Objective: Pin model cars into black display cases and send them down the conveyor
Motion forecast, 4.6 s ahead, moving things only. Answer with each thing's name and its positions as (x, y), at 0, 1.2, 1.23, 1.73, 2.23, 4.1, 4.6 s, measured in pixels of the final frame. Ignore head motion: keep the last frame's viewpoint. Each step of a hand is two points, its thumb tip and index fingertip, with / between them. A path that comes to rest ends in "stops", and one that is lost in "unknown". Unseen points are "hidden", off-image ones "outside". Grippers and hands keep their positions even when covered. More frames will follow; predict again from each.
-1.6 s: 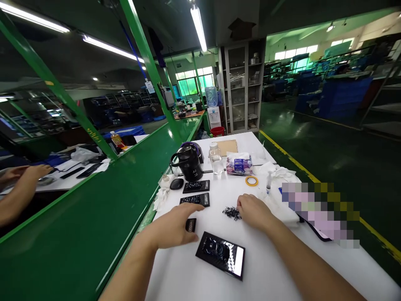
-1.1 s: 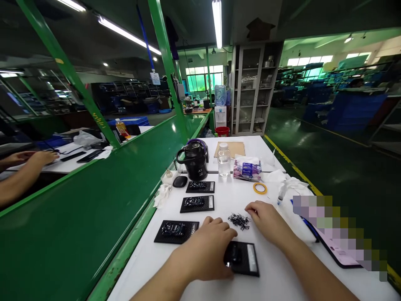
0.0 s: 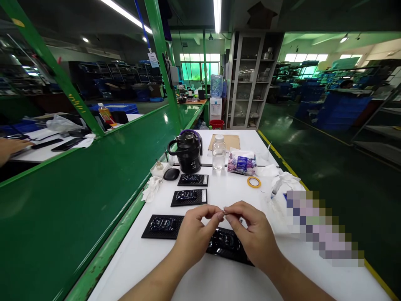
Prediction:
model car on black display base: (164, 226) (164, 226) (164, 226) (164, 226) (164, 226) outside outside
small black pin: (224, 212) (227, 223) (227, 222) (227, 221) (227, 220) outside hidden
left hand: (221, 212)/(223, 218) (226, 221)/(223, 232) (226, 221)/(223, 232) (222, 222)/(224, 227) (223, 219)/(225, 227) outside outside
right hand: (229, 215)/(224, 212) (234, 225)/(231, 236) (234, 225)/(231, 236) (229, 219)/(231, 228) (229, 218)/(230, 228) outside/(148, 293) outside/(145, 299)

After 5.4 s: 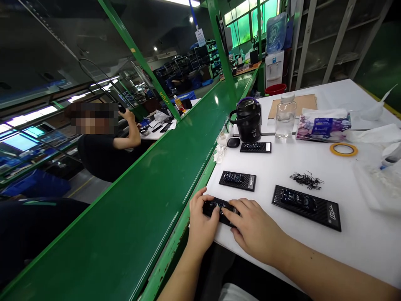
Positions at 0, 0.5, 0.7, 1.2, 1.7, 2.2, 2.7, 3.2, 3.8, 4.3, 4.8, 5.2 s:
model car on black display base: (221, 212) (221, 210) (221, 210) (219, 210) (218, 209) (220, 210) (220, 210) (220, 210) (218, 208) (214, 214) (216, 212) (217, 208)
left hand: (215, 207)/(214, 201) (216, 207)/(213, 197) (216, 206)/(212, 195) (217, 205)/(210, 192) (217, 206)/(210, 192) (216, 203)/(210, 190) (217, 204)/(211, 191) (218, 205)/(211, 191) (216, 207)/(210, 192) (217, 218)/(211, 198) (214, 213)/(209, 194) (213, 207)/(209, 191)

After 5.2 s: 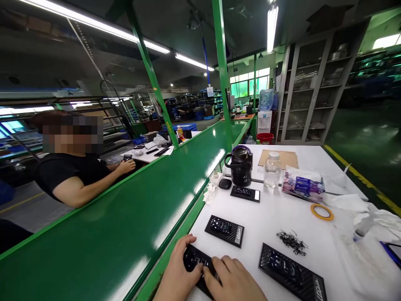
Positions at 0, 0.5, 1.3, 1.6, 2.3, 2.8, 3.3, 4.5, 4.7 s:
left hand: (196, 264)/(195, 239) (196, 261)/(195, 238) (197, 270)/(196, 242) (196, 276)/(195, 247) (195, 273)/(195, 246) (195, 274)/(195, 245) (196, 275)/(196, 244) (200, 262)/(196, 240) (201, 261)/(196, 240)
right hand: (209, 298)/(204, 266) (207, 296)/(204, 266) (216, 299)/(204, 272) (222, 293)/(205, 275) (222, 297)/(203, 278) (221, 294)/(204, 278) (220, 293)/(203, 276) (219, 300)/(206, 273) (219, 300)/(206, 274)

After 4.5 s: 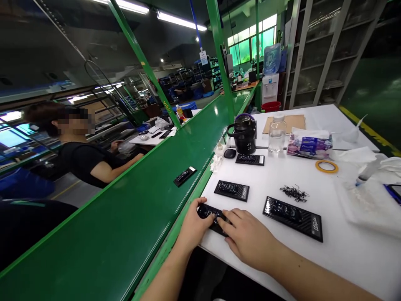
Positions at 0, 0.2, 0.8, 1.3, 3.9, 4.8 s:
model car on black display base: (214, 218) (213, 219) (213, 218) (213, 219) (243, 174) (305, 198)
glue syringe: (368, 171) (368, 171) (368, 171) (368, 171) (398, 161) (391, 182)
left hand: (211, 214)/(205, 200) (212, 213)/(206, 200) (212, 214)/(206, 199) (209, 212)/(205, 194) (238, 182)/(235, 149) (297, 209)/(305, 174)
right hand: (228, 237)/(216, 221) (228, 237)/(216, 221) (229, 236)/(216, 221) (228, 236)/(216, 220) (378, 151)/(390, 138) outside/(394, 198)

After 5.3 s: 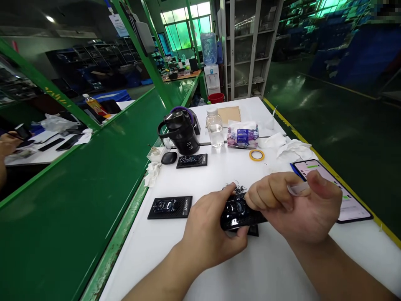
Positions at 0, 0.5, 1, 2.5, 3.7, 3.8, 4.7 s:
model car on black display base: (241, 213) (243, 212) (243, 211) (165, 238) (146, 237) stops
glue syringe: (294, 191) (295, 191) (294, 190) (281, 162) stops
small black pin: hidden hidden hidden hidden (214, 200) (213, 199) (217, 211)
left hand: (238, 225)/(237, 186) (239, 224)/(238, 188) (239, 223)/(238, 189) (162, 241)/(161, 210) (208, 199)/(212, 203) (207, 197)/(211, 202) (216, 214)/(213, 217)
right hand: (314, 165)/(297, 209) (326, 161)/(300, 209) (318, 164)/(297, 208) (237, 177)/(241, 179) (218, 201)/(217, 197) (217, 201)/(216, 196) (220, 212)/(224, 220)

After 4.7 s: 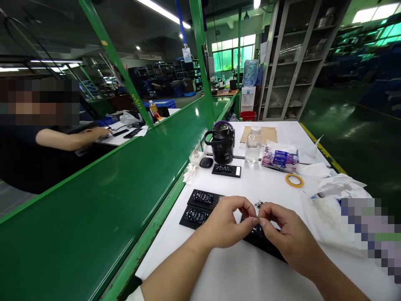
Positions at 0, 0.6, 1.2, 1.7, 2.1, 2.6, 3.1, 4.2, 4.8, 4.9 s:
model car on black display base: (197, 217) (197, 217) (197, 217) (199, 222) (193, 227) (194, 230) (192, 232) (188, 233) stops
small black pin: (258, 218) (259, 218) (219, 179) (180, 222) hidden hidden hidden hidden hidden hidden
left hand: (258, 220)/(254, 222) (259, 220)/(257, 222) (219, 183)/(220, 187) (177, 225)/(180, 226) (189, 225)/(193, 228) (189, 224)/(192, 227) (188, 230)/(191, 226) (188, 235)/(189, 216) stops
right hand: (261, 220)/(264, 229) (262, 223)/(264, 230) (249, 221)/(248, 223) (214, 238)/(216, 230) (210, 247)/(204, 229) (207, 248)/(197, 225) (210, 248)/(195, 229) unknown

